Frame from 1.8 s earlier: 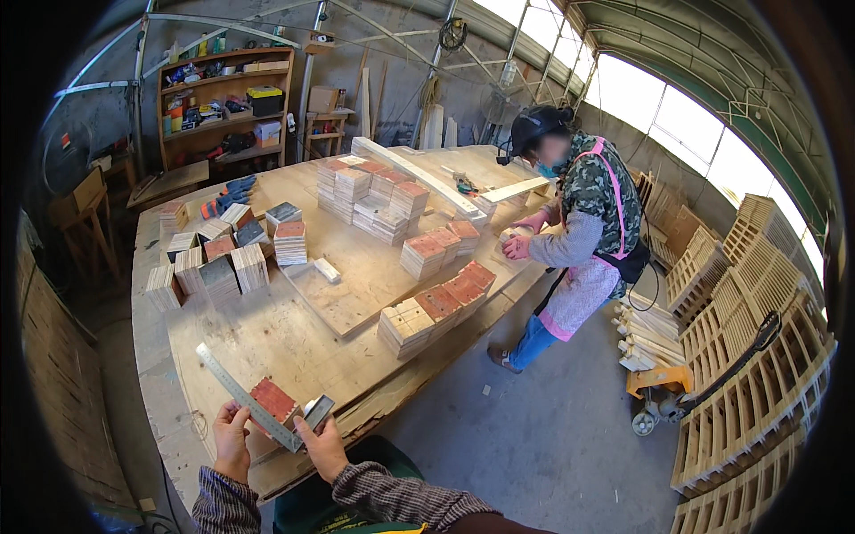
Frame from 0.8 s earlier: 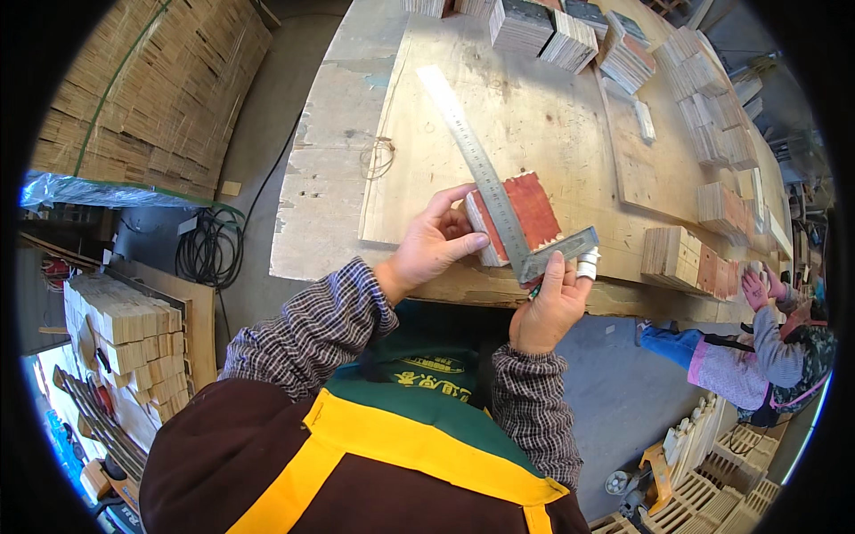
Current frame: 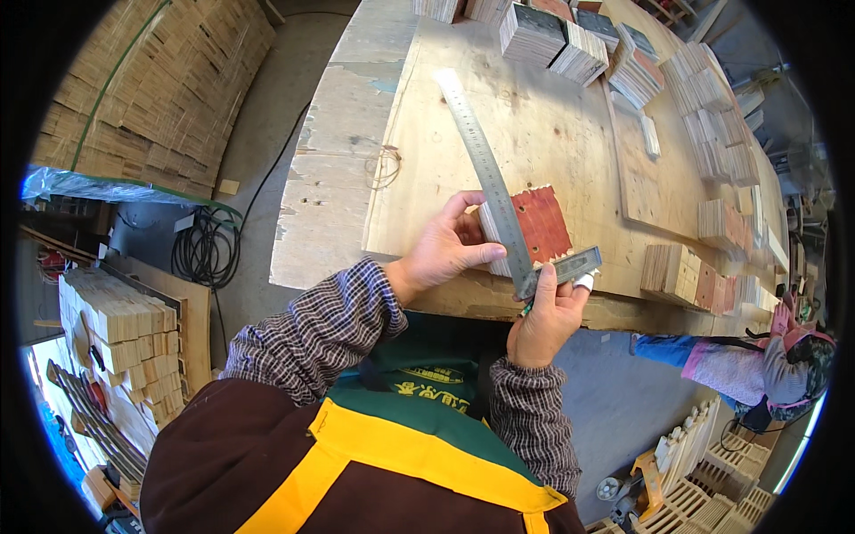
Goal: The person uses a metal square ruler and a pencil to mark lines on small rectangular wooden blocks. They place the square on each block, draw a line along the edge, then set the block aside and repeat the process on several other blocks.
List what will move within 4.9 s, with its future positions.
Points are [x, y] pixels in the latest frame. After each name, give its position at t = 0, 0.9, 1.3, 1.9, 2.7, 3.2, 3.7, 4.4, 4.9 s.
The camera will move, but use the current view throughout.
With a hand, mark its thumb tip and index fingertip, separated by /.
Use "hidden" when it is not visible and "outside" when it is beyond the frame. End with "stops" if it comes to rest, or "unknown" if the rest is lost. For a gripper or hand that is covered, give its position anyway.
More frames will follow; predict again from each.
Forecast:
green pencil: [525, 308] [524, 310] [547, 300] [594, 277] [565, 206] [642, 290] [553, 333] [537, 294] [540, 292]
left hand: [500, 250]/[492, 200] [507, 231]/[490, 204] [509, 227]/[494, 201] [509, 225]/[493, 200] [513, 233]/[492, 206] [513, 235]/[492, 209] [511, 223]/[501, 198] [503, 238]/[499, 201] [500, 251]/[497, 204]
right hand: [551, 265]/[569, 256] [548, 266]/[568, 255] [583, 300]/[602, 283] [582, 269]/[583, 249] [547, 204]/[539, 200] [630, 251]/[636, 233] [536, 299]/[556, 285] [522, 300]/[516, 288] [522, 305]/[518, 293]

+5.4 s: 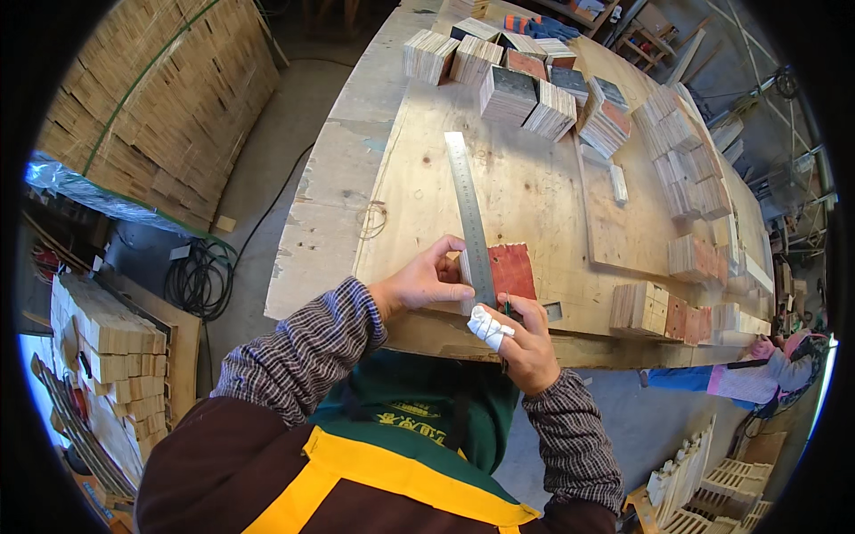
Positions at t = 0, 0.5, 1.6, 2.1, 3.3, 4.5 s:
green pencil: [505, 328] [505, 329] [535, 330] [522, 270] [527, 280] [541, 320]
left hand: [469, 291]/[470, 252] [474, 278]/[471, 251] [483, 276]/[470, 256] stops
right hand: [492, 339]/[486, 329] [492, 337]/[481, 324] [530, 310]/[532, 294] [516, 249]/[517, 240] [526, 262]/[521, 255] [530, 289]/[525, 280]

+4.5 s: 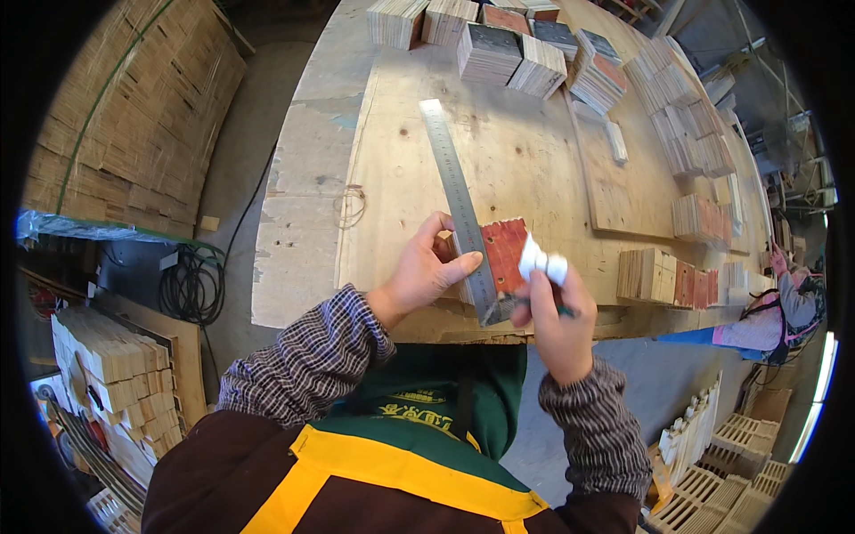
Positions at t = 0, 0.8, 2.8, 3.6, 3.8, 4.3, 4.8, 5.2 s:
metal square ruler: [462, 218] [446, 224] [460, 228] [462, 218] stops
green pencil: [545, 304] hidden [524, 343] [529, 330] [530, 330] [540, 322] [552, 313] [550, 309]
left hand: [478, 257]/[463, 234] [484, 289]/[476, 230] [470, 286]/[473, 234] [473, 280]/[470, 229] [474, 278]/[473, 228] [485, 259]/[474, 224] stops
right hand: [530, 271]/[525, 260] [532, 295]/[543, 283] [519, 305]/[527, 290] [519, 289]/[528, 278] [518, 289]/[527, 279] [541, 303]/[553, 290] [564, 285]/[543, 270] [562, 279]/[540, 271]

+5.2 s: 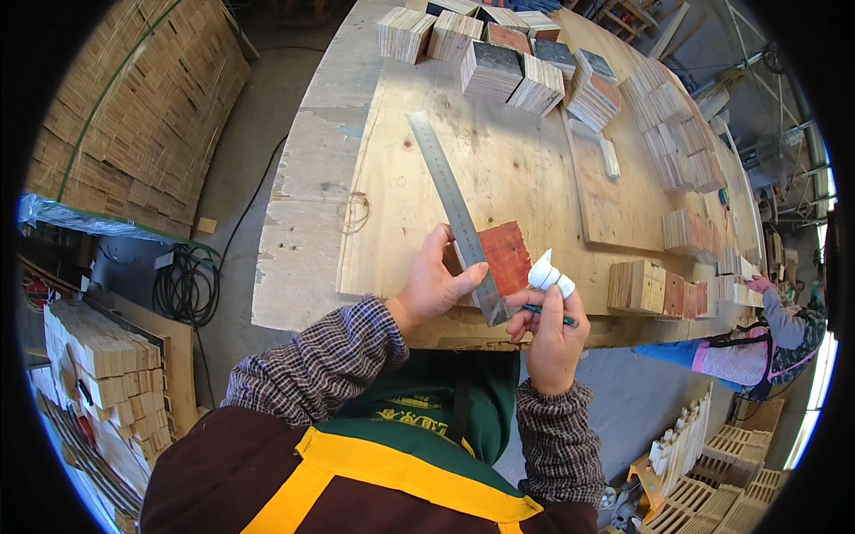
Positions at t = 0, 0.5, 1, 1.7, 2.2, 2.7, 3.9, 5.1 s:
metal square ruler: [460, 224] [462, 223] [461, 223] [459, 222] [459, 225] [457, 222] [630, 287] [578, 356]
green pencil: [545, 314] [528, 245] [543, 274] [528, 235] [549, 294] [516, 218] hidden [562, 415]
plywood block with dark red face: [496, 260] [491, 260] [494, 258] [493, 264] [495, 260] [496, 262] [496, 266] [638, 201]
left hand: [486, 267]/[472, 236] [484, 269]/[471, 235] [484, 271]/[472, 243] [485, 269]/[473, 239] [484, 266]/[472, 238] [482, 267]/[471, 234] [474, 301]/[449, 211] [613, 202]/[605, 164]
right hand: [556, 286]/[536, 278] [534, 217]/[510, 222] [543, 246]/[523, 246] [529, 207]/[508, 209] [548, 263]/[527, 267] [516, 191]/[496, 196] [618, 386]/[627, 372] [566, 426]/[576, 409]

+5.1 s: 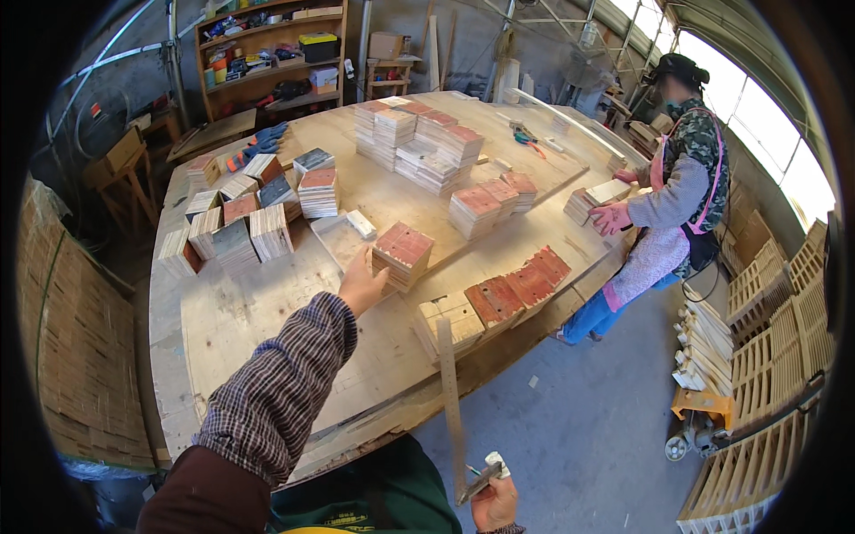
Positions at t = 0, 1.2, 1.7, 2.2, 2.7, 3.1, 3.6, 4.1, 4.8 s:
metal square ruler: [452, 417] [260, 438] [251, 433] [274, 413] [303, 390] [301, 395] [307, 394] [309, 389] [356, 406]
green pencil: [476, 473] hidden [340, 446] [374, 412] [394, 398] [397, 402] [403, 404] [403, 396] hidden
plywood block with orange-red face: [179, 252] [179, 252] [179, 252] [179, 252] [179, 252] [179, 252] [179, 248] [161, 288] [206, 384]
left hand: [386, 273]/[364, 247] [252, 438]/[253, 428] [250, 439]/[251, 438] [255, 438]/[254, 420] [208, 323]/[199, 303] [239, 258]/[227, 227] [193, 252]/[162, 238] [141, 291]/[147, 292] [173, 395]/[197, 381]
right hand: [487, 479]/[490, 458] [331, 449]/[340, 428] [329, 438]/[336, 415] [363, 395]/[368, 377] [386, 380]/[392, 365] [389, 385]/[395, 369] [394, 386]/[405, 370] [395, 380]/[406, 365] [443, 423]/[447, 411]

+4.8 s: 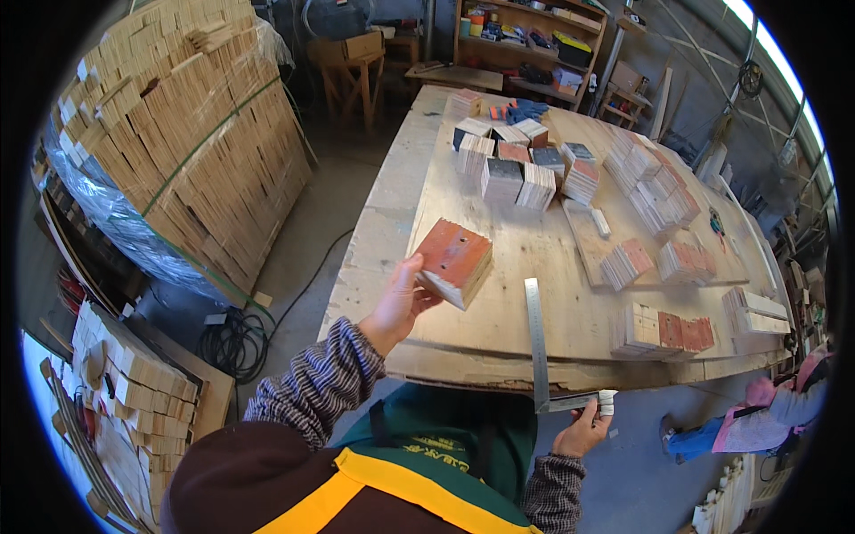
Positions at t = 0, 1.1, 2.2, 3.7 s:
metal square ruler: [538, 352] [537, 362] [478, 285] [478, 284]
plywood block with orange-red face: [454, 263] [503, 295] [497, 303] [501, 304]
left hand: [416, 254]/[431, 258] [505, 318]/[504, 262] [481, 336]/[465, 282] [486, 323]/[480, 290]
right hand: [596, 399]/[601, 392] [591, 418]/[596, 412] [557, 328]/[559, 322] [522, 332]/[527, 329]

